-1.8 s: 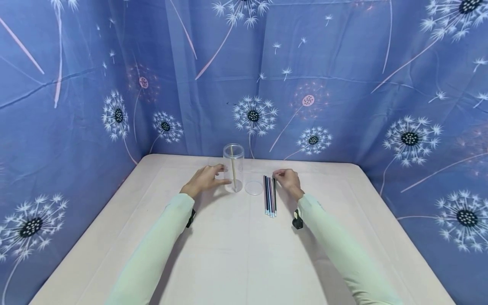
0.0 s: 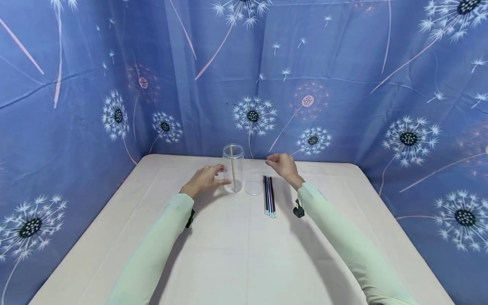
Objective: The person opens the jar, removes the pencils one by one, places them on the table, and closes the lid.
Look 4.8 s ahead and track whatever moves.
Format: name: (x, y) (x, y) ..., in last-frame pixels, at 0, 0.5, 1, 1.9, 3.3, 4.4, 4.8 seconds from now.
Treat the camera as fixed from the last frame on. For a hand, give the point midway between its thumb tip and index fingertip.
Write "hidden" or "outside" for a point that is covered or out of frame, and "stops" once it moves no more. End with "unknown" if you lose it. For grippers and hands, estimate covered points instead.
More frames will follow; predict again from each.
yellow pencil: (233, 169) (233, 169) (233, 169) (233, 170) (236, 154) (245, 132) (253, 128)
right hand: (269, 160) (256, 148) (241, 143) (232, 149) (242, 128) (258, 101) (265, 97)

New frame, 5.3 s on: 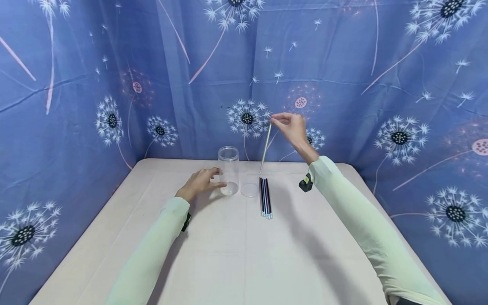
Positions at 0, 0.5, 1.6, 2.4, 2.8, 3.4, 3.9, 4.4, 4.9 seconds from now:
yellow pencil: (266, 147) (275, 169) (273, 190) (271, 195) stops
clear plastic jar lid: (249, 190) (249, 190) (249, 190) (249, 190) (249, 190) (249, 190) (249, 190) (250, 188) (253, 173)
right hand: (274, 118) (280, 142) (276, 168) (272, 176) (271, 177) (270, 175) (253, 180) (250, 188) (252, 173)

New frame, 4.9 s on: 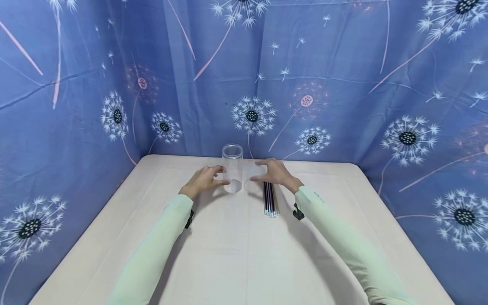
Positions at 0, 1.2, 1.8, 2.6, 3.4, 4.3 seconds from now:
clear plastic jar lid: (257, 171) (238, 147) (233, 149) stops
right hand: (256, 171) (238, 147) (233, 149) (235, 150) stops

